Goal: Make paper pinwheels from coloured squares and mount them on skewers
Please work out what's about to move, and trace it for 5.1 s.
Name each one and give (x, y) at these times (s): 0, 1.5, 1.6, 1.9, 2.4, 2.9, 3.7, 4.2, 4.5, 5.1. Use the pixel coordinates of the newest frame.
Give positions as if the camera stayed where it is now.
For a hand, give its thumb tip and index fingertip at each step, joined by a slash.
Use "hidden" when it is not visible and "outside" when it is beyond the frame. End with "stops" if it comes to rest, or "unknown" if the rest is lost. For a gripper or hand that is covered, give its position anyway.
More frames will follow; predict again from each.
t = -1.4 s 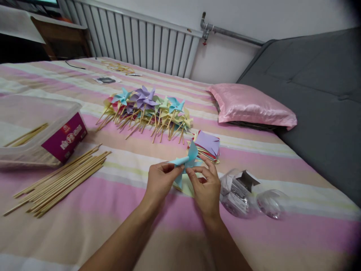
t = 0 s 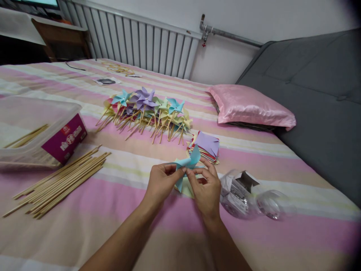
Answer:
left hand: (188, 169)/(185, 176) (185, 171)/(181, 177) (185, 171)/(181, 178) (186, 170)/(182, 177) (186, 172)/(182, 178) (184, 173)/(181, 179) (185, 173)/(184, 177) (183, 175)/(181, 178) (184, 173)/(182, 177) (185, 175)/(180, 182)
right hand: (190, 170)/(189, 175) (194, 168)/(194, 164) (194, 168)/(194, 165) (192, 170)/(193, 167) (189, 171)/(184, 168) (183, 177)/(183, 168) (184, 175)/(184, 166) (184, 175)/(183, 168) (185, 175)/(184, 170) (188, 174)/(185, 174)

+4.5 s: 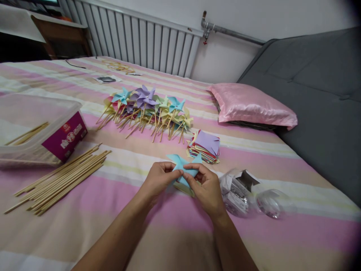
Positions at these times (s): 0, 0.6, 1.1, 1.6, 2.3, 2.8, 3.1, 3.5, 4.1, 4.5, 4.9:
light blue paper pinwheel: (183, 168) (184, 169) (184, 170) (185, 169) (186, 168) (190, 168) (188, 169) (187, 167) (176, 159) stops
left hand: (184, 172)/(182, 176) (185, 173)/(180, 180) (186, 171)/(177, 180) (188, 174)/(180, 181) (184, 171)/(183, 175) (190, 173)/(187, 173) (188, 173)/(184, 175) (187, 169)/(181, 172) (177, 161)/(172, 164) stops
right hand: (185, 173)/(184, 168) (188, 172)/(185, 172) (188, 172)/(185, 172) (189, 172)/(187, 172) (189, 171)/(199, 155) (193, 169)/(199, 156) (189, 172)/(195, 157) (191, 170)/(200, 154) (256, 185)/(248, 183) (241, 187)/(239, 192) (239, 192)/(232, 190)

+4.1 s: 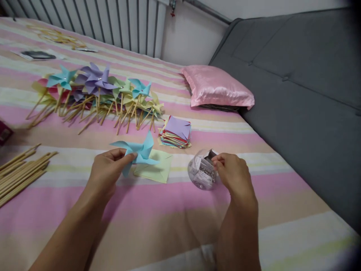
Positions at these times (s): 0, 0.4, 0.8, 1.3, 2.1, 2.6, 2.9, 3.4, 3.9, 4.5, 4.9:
right hand: (217, 164)/(211, 164) (207, 168)/(206, 172) (205, 172)/(201, 171) (208, 173)/(204, 175) (207, 174)/(200, 173) (202, 167)/(203, 173) (202, 168)/(204, 172) (207, 172)/(205, 174) (212, 180)/(205, 180) (201, 167)/(202, 177) (209, 177)/(202, 175)

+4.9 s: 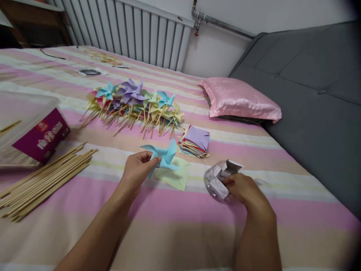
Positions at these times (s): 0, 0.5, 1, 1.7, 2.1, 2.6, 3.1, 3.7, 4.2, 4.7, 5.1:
light blue paper pinwheel: (163, 157) (162, 156) (162, 155) (157, 154) (156, 153) (154, 153) (141, 148) (145, 150) stops
silver thumbtack: hidden hidden hidden hidden (131, 213) (131, 213) (130, 215) (130, 218) (148, 201) (162, 187) (172, 177)
silver thumbtack: hidden hidden hidden hidden hidden (196, 175) (190, 180) (190, 180) (190, 180) hidden hidden
left hand: (162, 158)/(157, 163) (162, 158)/(155, 164) (161, 158)/(155, 164) (157, 155)/(152, 161) (156, 155)/(152, 160) (154, 155)/(151, 159) (140, 150)/(139, 152) (145, 152)/(144, 155) stops
right hand: (230, 190)/(221, 187) (233, 197)/(224, 194) (229, 195)/(223, 193) (198, 177)/(195, 176) (186, 176)/(182, 174) (201, 174)/(199, 171) (127, 220)/(121, 219) (140, 217)/(131, 220) (138, 218)/(139, 219) (168, 179)/(168, 184) (179, 172)/(173, 172)

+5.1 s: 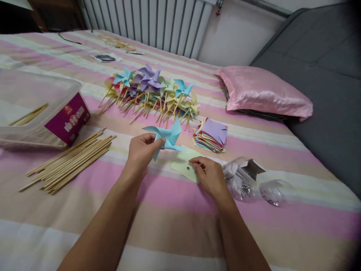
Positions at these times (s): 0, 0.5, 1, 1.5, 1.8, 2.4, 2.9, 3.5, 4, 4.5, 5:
light blue paper pinwheel: (166, 138) (167, 138) (168, 139) (167, 138) (168, 138) (167, 138) (177, 143) (185, 148) stops
silver thumbtack: (188, 168) (188, 168) (188, 168) (188, 168) (194, 168) (192, 161) (203, 155) (200, 154) (204, 150) (207, 150) (207, 152)
left hand: (166, 140)/(165, 143) (166, 141)/(165, 143) (167, 141)/(165, 143) (167, 141)/(165, 145) (167, 141)/(165, 144) (167, 141)/(165, 144) (177, 146)/(172, 150) (185, 150)/(180, 153) (186, 152)/(182, 156) stops
right hand: (196, 163)/(189, 162) (192, 166)/(185, 167) (195, 166)/(186, 164) (201, 162)/(194, 160) (197, 168)/(193, 167) (192, 159)/(193, 162) (200, 157)/(200, 153) (199, 155)/(196, 154) (204, 153)/(201, 151) (207, 154)/(206, 149) (207, 154)/(206, 151)

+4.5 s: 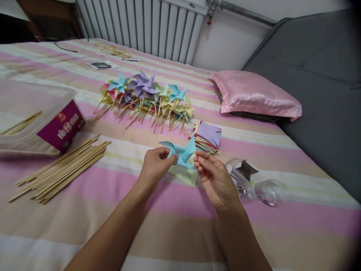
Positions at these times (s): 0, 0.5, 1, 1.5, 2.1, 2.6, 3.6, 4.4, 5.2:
light blue paper pinwheel: (181, 153) (181, 153) (175, 150) (168, 146) (169, 146) (168, 146) (170, 147) (169, 146) (183, 153)
silver thumbtack: (195, 154) (194, 156) (191, 162) (181, 174) (170, 186) (171, 185) hidden hidden (189, 163)
left hand: (180, 156)/(176, 160) (179, 156)/(176, 160) (173, 152)/(171, 155) (168, 149)/(165, 154) (169, 150)/(165, 154) (168, 150)/(165, 154) (168, 150)/(165, 153) (168, 150)/(165, 154) (181, 157)/(178, 161)
right hand: (199, 158)/(198, 153) (199, 157)/(198, 155) (192, 163)/(192, 161) (181, 179)/(175, 181) (176, 183)/(168, 186) (176, 189)/(169, 185) (178, 180)/(170, 184) (179, 186)/(172, 187) (192, 164)/(189, 165)

